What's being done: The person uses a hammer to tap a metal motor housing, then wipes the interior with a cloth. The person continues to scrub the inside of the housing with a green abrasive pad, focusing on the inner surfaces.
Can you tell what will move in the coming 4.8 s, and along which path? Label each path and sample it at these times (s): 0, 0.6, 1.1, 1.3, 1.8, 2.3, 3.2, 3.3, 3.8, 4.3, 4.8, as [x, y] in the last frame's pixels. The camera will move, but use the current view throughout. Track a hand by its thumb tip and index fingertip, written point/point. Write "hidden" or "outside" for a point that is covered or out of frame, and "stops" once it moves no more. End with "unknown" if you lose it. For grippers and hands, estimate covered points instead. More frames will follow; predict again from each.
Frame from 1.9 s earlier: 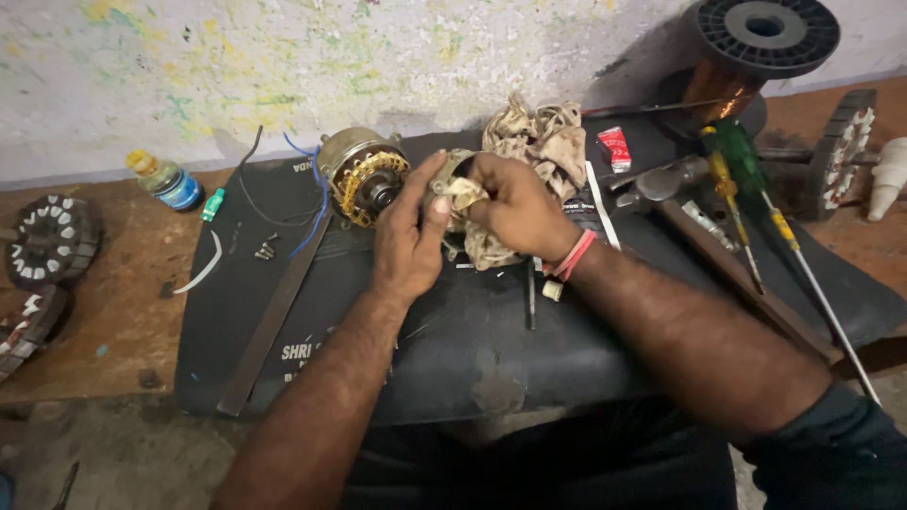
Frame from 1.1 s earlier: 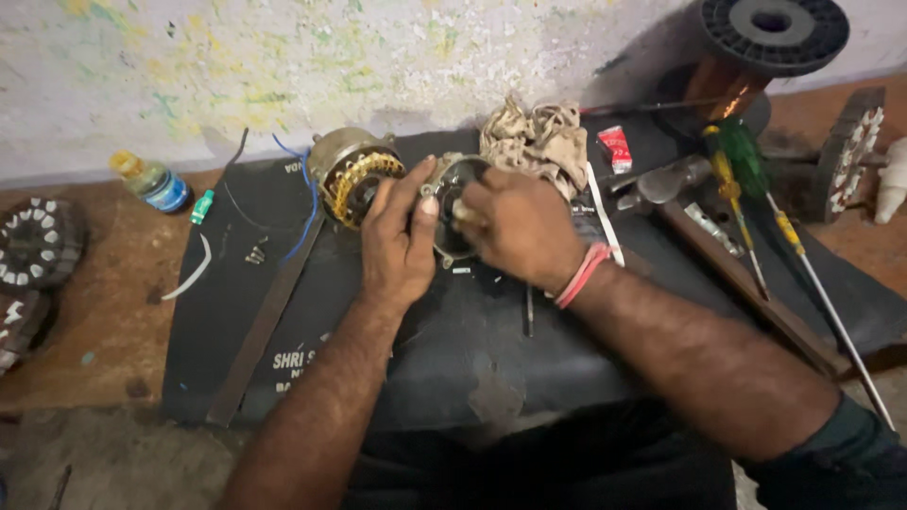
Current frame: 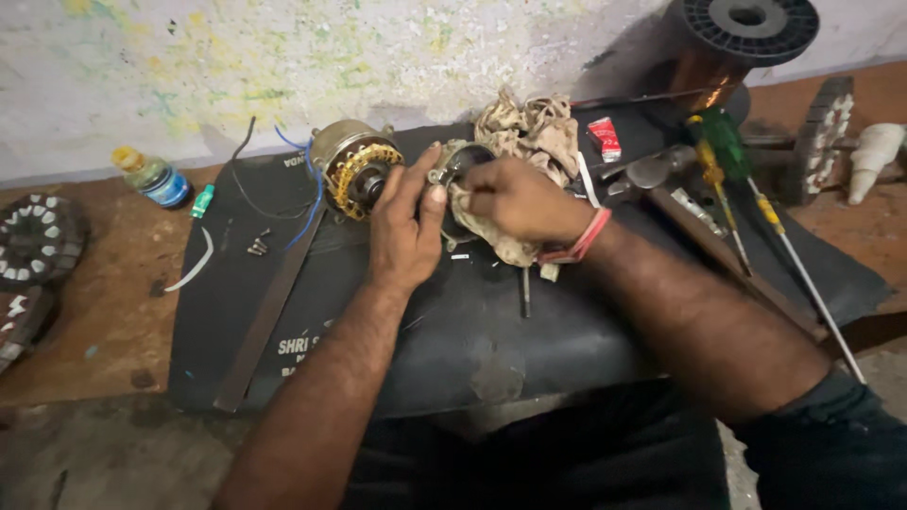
dirty beige cloth: [527, 153] [681, 78] [676, 134] [713, 172] stops
red, black and white pouch: [584, 191] [584, 191] [584, 191] [584, 191] [564, 184] [678, 139] stops
thin metal rod: [526, 286] [526, 286] [526, 286] [526, 286] [526, 286] [526, 286] [526, 286] [509, 260] [561, 247] [605, 236] [605, 236]
green abrasive strip: hidden hidden hidden hidden hidden [577, 234] [564, 220] [563, 218] [555, 210] [511, 160] [492, 182]
left hand: [438, 182]/[434, 144] [432, 182]/[428, 145] [429, 183]/[426, 147] [430, 180]/[424, 144] [430, 180]/[425, 145] [427, 182]/[422, 147] [416, 184]/[406, 161] [415, 181]/[406, 159] [416, 181]/[407, 157] [422, 183]/[413, 152] [431, 182]/[422, 139]
right hand: [475, 198]/[470, 196] outside [628, 156]/[649, 144] [570, 243]/[615, 219] [595, 183]/[605, 177] [617, 201]/[641, 197] [529, 237]/[527, 219] [520, 254]/[508, 242] [562, 247]/[552, 234] [501, 174]/[508, 176] [491, 184]/[506, 171]

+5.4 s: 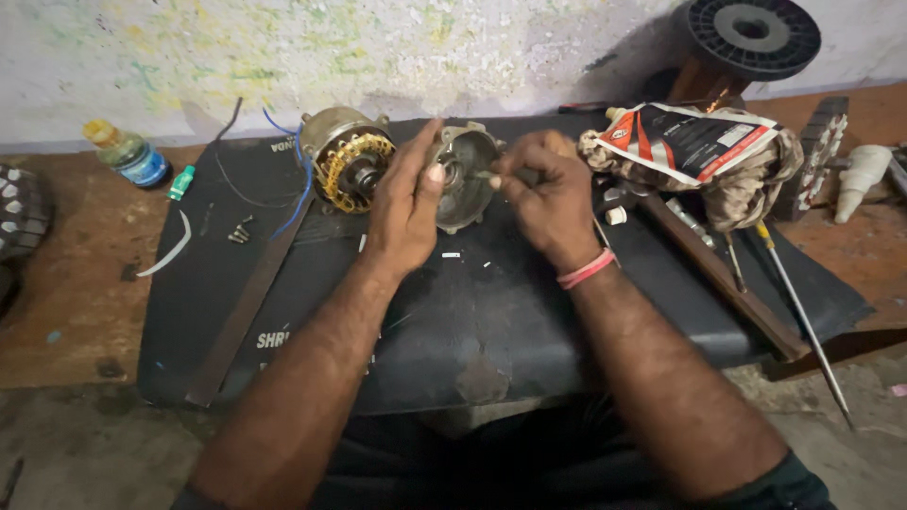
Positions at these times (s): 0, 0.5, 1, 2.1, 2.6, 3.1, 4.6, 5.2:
green abrasive strip: [496, 176] [463, 179] [468, 164] [473, 171] [469, 162] stops
right hand: [499, 178]/[507, 173] [470, 190]/[475, 187] [463, 206]/[461, 200] [471, 194]/[476, 184] [453, 192]/[455, 186] [456, 205]/[453, 197] [459, 191]/[455, 188] [458, 186]/[458, 168]

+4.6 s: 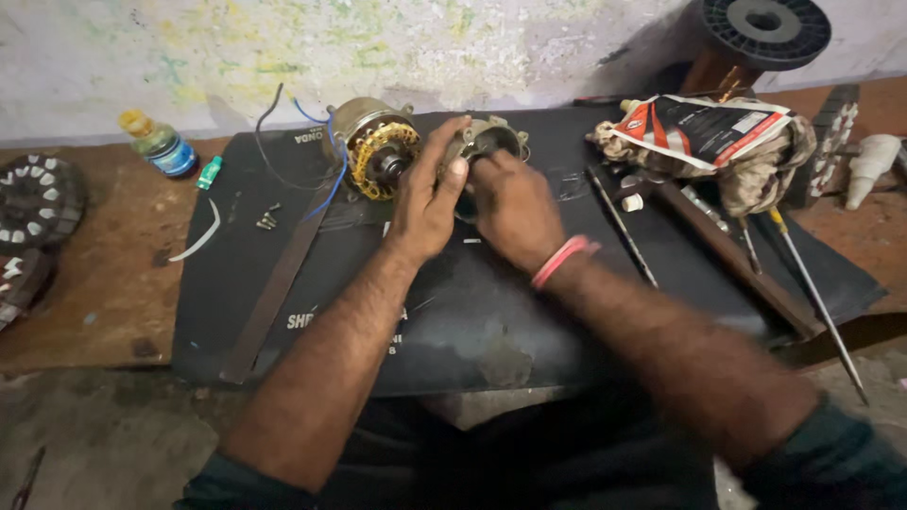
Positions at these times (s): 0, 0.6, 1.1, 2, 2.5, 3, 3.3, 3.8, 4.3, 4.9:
right hand: [475, 179]/[471, 175] [472, 174]/[472, 157] [477, 169]/[474, 168] [472, 180]/[471, 157] [471, 166]/[471, 166] [480, 177]/[475, 150] [474, 179]/[472, 151] [471, 175]/[474, 155] [485, 197]/[470, 176] [487, 185]/[483, 179]

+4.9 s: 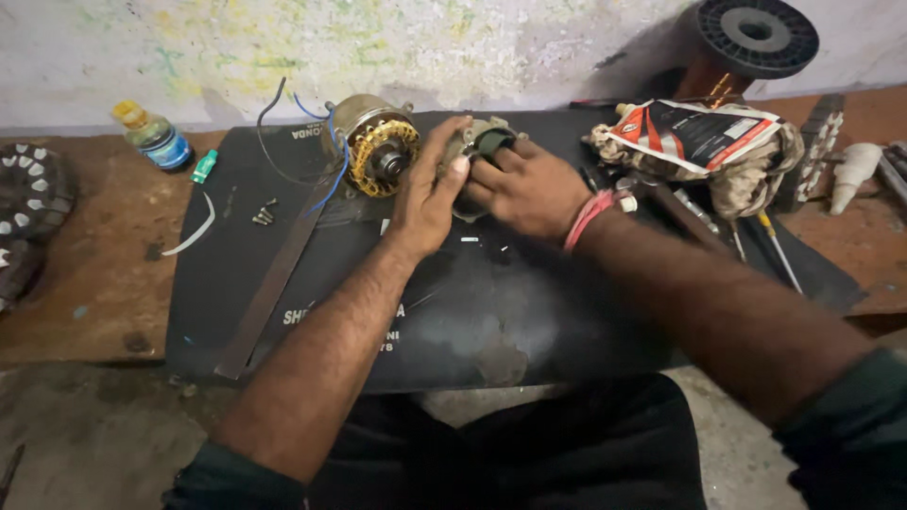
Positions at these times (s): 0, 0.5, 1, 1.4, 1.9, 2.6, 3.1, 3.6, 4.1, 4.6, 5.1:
round metal motor housing cover: [482, 160] [489, 162] [491, 161] [488, 161] [480, 165] [484, 157] [485, 164] [481, 179] [482, 171] [485, 172] [478, 171]
green abrasive strip: [489, 144] [492, 142] [502, 147] [495, 143] hidden hidden [489, 160] [550, 148] [553, 154] [513, 164] [498, 162]
left hand: [466, 159]/[467, 119] [459, 160]/[460, 121] [471, 162]/[470, 120] [468, 161]/[467, 122] [464, 164]/[463, 123] [464, 159]/[463, 118] [468, 160]/[466, 117] [478, 157]/[451, 138] [486, 125]/[450, 134] [469, 150]/[456, 145] [450, 154]/[451, 152]
right hand: [491, 184]/[487, 178] [474, 192]/[468, 178] [474, 180]/[479, 159] [491, 208]/[473, 181] [483, 195]/[469, 175] [478, 198]/[468, 178] [504, 165]/[501, 167] [543, 146]/[557, 156] [545, 158]/[556, 157] [512, 188]/[518, 181] [481, 208]/[492, 202]

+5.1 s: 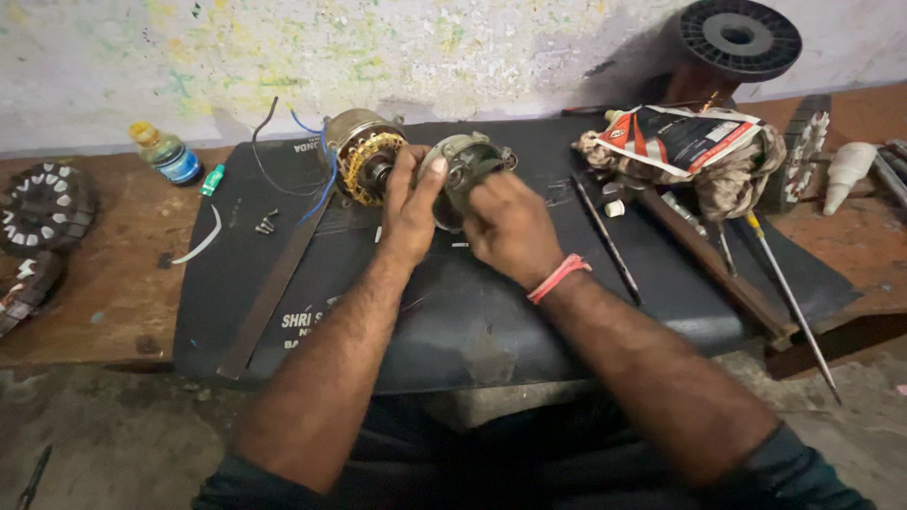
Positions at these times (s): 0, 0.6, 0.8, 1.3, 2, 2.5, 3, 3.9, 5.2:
round metal motor housing cover: [465, 180] [462, 183] [461, 183] [459, 184] [464, 180] [467, 182] [470, 178] [473, 177] [466, 200]
green abrasive strip: [482, 171] [467, 173] [456, 182] [467, 178] [506, 153] [481, 172] [470, 174] [480, 165] [478, 177]
left hand: [437, 165]/[439, 162] [431, 163]/[437, 164] [433, 164]/[437, 161] [449, 174]/[441, 162] [447, 166]/[447, 155] [449, 170]/[453, 152] [445, 163]/[455, 151] [450, 166]/[458, 148] [449, 170]/[478, 139]
right hand: [468, 216]/[478, 210] [463, 221]/[466, 212] [464, 218]/[463, 207] [472, 220]/[456, 192] [505, 177]/[498, 165] [472, 206]/[477, 202] [477, 191]/[481, 190] [476, 201]/[466, 194] [466, 197]/[463, 218]

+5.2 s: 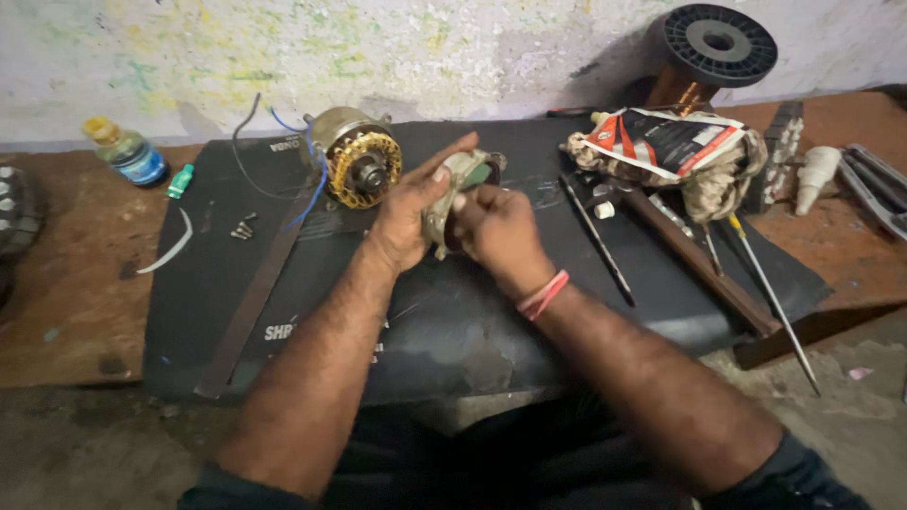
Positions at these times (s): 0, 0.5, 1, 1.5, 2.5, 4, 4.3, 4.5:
green abrasive strip: [475, 178] hidden hidden hidden hidden [503, 163] [511, 179] [531, 178]
right hand: [462, 199]/[460, 219] [471, 217]/[469, 207] [481, 220]/[473, 212] [468, 227]/[447, 206] [458, 213]/[459, 203] [487, 220]/[469, 197] [510, 192]/[508, 176] [523, 182]/[524, 173]

